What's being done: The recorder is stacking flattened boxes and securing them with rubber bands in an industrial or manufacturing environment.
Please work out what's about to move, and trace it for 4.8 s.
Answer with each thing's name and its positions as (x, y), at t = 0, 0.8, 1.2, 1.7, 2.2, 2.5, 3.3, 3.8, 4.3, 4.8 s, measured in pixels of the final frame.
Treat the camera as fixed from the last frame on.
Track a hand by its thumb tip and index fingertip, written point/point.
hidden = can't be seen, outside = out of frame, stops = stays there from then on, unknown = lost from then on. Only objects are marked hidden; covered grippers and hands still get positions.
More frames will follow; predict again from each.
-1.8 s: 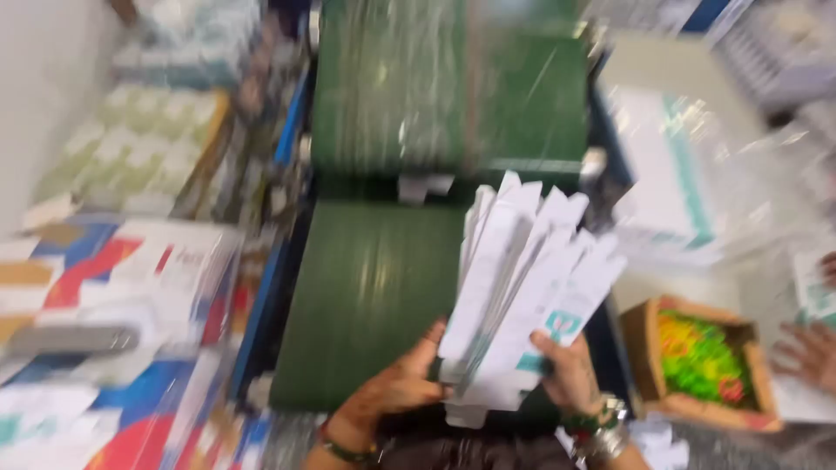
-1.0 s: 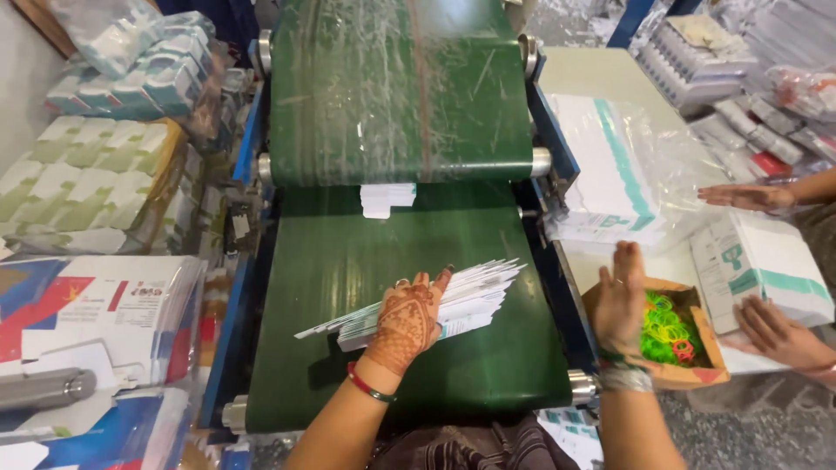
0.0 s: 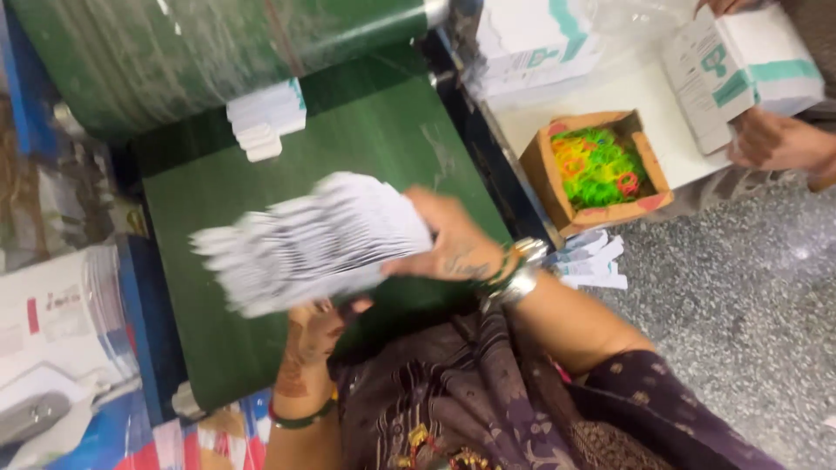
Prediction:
stack of flattened white and teal boxes: (317, 243) (369, 254) (383, 247) (327, 236) (327, 246) (319, 260) (444, 281) (443, 283) (519, 209) (406, 246)
small batch of flattened white and teal boxes: (265, 117) (265, 117) (265, 117) (265, 117) (265, 117) (265, 117) (276, 203) (285, 225) (315, 229) (346, 226)
left hand: (336, 289)/(319, 256) (357, 268)/(346, 234) (366, 269)/(350, 233) (323, 271)/(292, 233) (321, 281)/(289, 246) (312, 283)/(286, 245) (228, 194)/(242, 192) (250, 199)/(243, 220) (280, 216)/(286, 218) (375, 359)/(364, 313)
right hand: (388, 270)/(383, 206) (413, 262)/(383, 202) (448, 152)/(430, 101) unknown

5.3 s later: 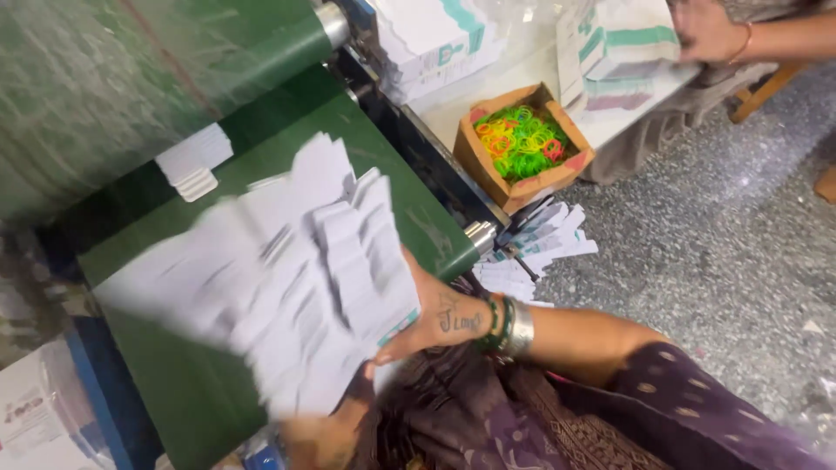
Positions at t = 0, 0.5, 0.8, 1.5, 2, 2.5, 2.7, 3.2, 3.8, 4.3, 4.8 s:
stack of flattened white and teal boxes: (300, 281) (309, 215) (289, 301) (307, 290) (332, 273) (297, 295) (279, 285) (275, 274) (299, 270) (321, 261) (303, 303)
left hand: (396, 464)/(330, 408) (247, 308)/(246, 283) (159, 408)/(164, 403) (309, 322)/(211, 253) (330, 314)/(278, 245) (322, 320)/(274, 237) (309, 310)/(260, 238) (293, 298)/(245, 229) (307, 282)/(270, 219) (333, 277)/(299, 204) (317, 311)/(274, 236)
right hand: (385, 368)/(360, 245) (359, 295)/(349, 182) (339, 311)/(262, 247) (333, 309)/(265, 255) (360, 209)/(341, 172) (354, 304)/(333, 215) (358, 284)/(332, 213) (526, 185)/(537, 177) (571, 134)/(577, 138) (497, 131)/(500, 112) (277, 224)/(270, 230)

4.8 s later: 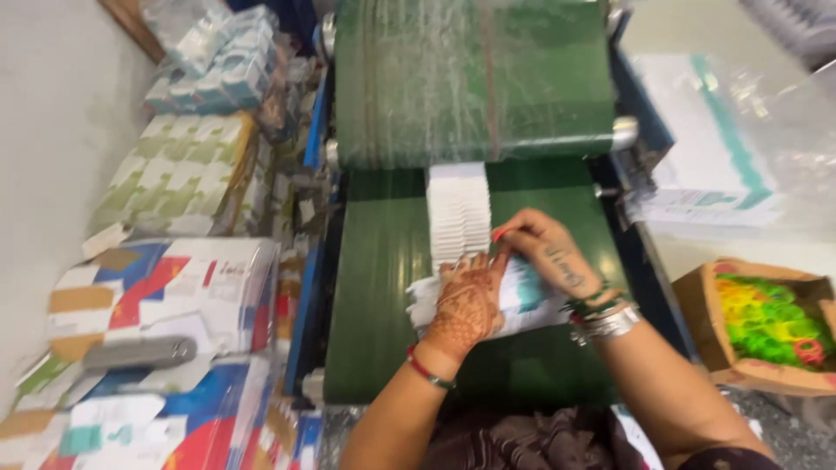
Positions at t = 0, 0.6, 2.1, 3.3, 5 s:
stack of flattened white and teal boxes: (494, 298) (507, 295) (527, 289) (563, 311) outside
red rubber band: (499, 235) (525, 244) hidden hidden hidden
left hand: (499, 311)/(505, 239) (511, 310)/(521, 242) (535, 287)/(538, 252) (521, 321)/(506, 256) (555, 340)/(564, 287)
right hand: (511, 232)/(503, 233) (536, 241)/(533, 251) (545, 319)/(546, 265) (595, 327)/(581, 260) outside

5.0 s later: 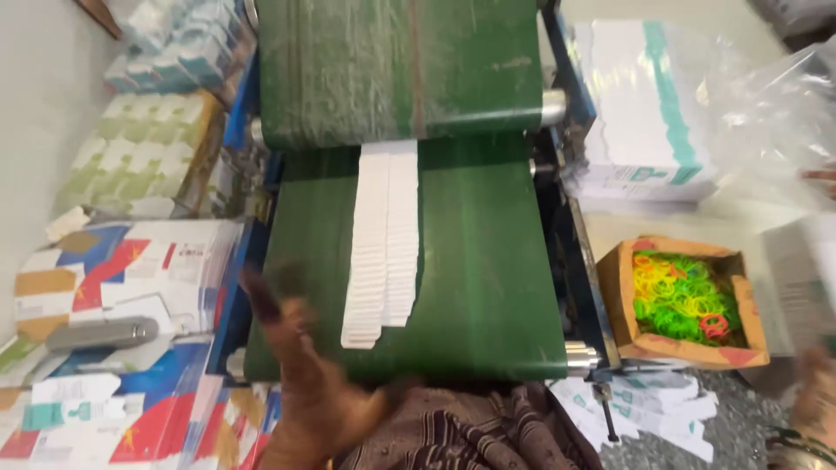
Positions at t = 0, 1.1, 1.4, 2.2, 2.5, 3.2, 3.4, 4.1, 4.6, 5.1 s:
stack of flattened white and teal boxes: (799, 287) (737, 244) (737, 244) (737, 244) hidden hidden hidden hidden hidden hidden
stack of flattened white and teal boxes: (384, 242) (384, 242) (384, 242) (384, 242) (384, 242) (373, 273) (376, 275) (372, 269) (362, 309) (364, 279)
yellow-green rubber bands: hidden hidden (673, 288) (451, 349) (398, 407) hidden hidden hidden hidden hidden
left hand: (415, 372)/(381, 330) (329, 319)/(212, 295) (356, 389)/(244, 378) (439, 343)/(428, 328) (393, 403)/(384, 389) (378, 273)/(378, 260) (384, 288)/(368, 266) (379, 282)/(364, 262) (373, 312)/(357, 292) (372, 320)/(355, 300)
right hand: (794, 346)/(809, 345) (692, 293)/(700, 291) (667, 289)/(678, 286) (485, 373)/(486, 382) (430, 444)/(425, 450) (420, 264)/(406, 272) (432, 275)/(439, 265) (429, 273)/(435, 260) (561, 54)/(499, 82) (459, 316)/(452, 311)

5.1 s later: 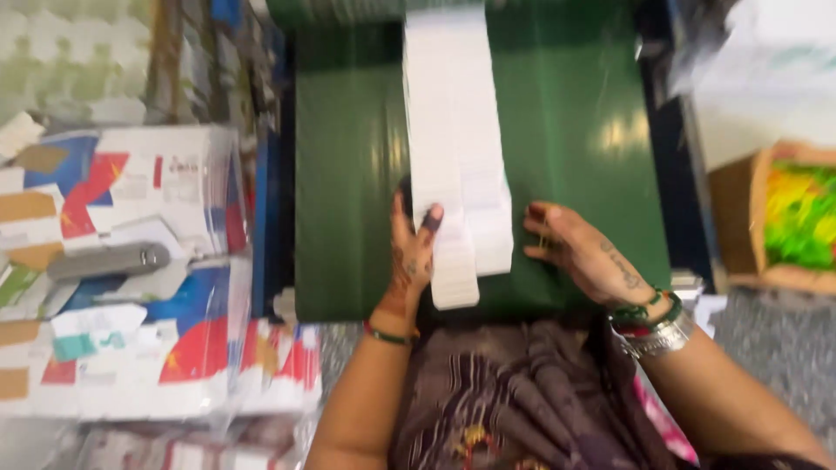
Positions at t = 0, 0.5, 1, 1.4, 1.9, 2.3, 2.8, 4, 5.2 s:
stack of flattened white and teal boxes: (457, 163) (477, 143) (481, 175) (572, 246) (632, 365) (632, 272) (545, 259) (527, 256) (494, 255)
left hand: (439, 215)/(412, 193) (432, 160)/(442, 149) (446, 120)/(446, 127) (515, 235)/(490, 198) (562, 301)/(527, 205) (551, 282)/(503, 170) (510, 268)/(498, 152) (511, 245)/(515, 150) (413, 288)/(407, 223)
right hand: (560, 211)/(535, 208) (519, 147)/(477, 156) (499, 101)/(475, 117) (593, 190)/(554, 188) (598, 275)/(570, 235) (550, 283)/(552, 252) (536, 248)/(516, 183) (532, 239)/(540, 162) (531, 260)/(509, 177)

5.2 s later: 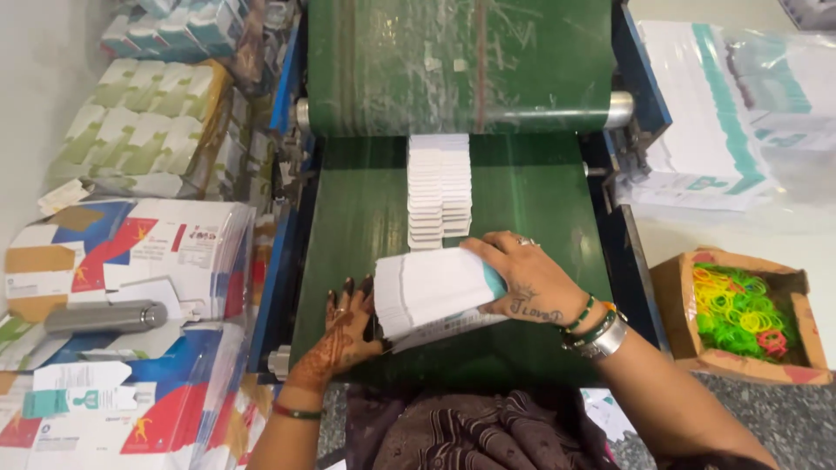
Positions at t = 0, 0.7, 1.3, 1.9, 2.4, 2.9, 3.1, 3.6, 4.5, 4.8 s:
stack of flattened white and teal boxes: (441, 294) (455, 305) (535, 290) outside outside outside outside hidden hidden hidden
yellow-green rubber bands: hidden hidden hidden hidden hidden (760, 291) (732, 255) (654, 309) (549, 322) hidden
left hand: (385, 341)/(383, 280) (438, 316)/(428, 238) (473, 297)/(463, 237) (535, 357)/(534, 290) (478, 363)/(471, 319) (479, 408)/(484, 363) (519, 273)/(547, 182) (487, 345)/(579, 128) (511, 303)/(505, 289) (633, 363)/(631, 341)
right hand: (485, 311)/(465, 241) (546, 304)/(543, 231) (531, 330)/(532, 270) outside (753, 283)/(777, 272) (757, 286)/(762, 287) (739, 265)/(744, 264) (680, 317)/(676, 310) (636, 382)/(621, 390) (753, 351)/(740, 350)

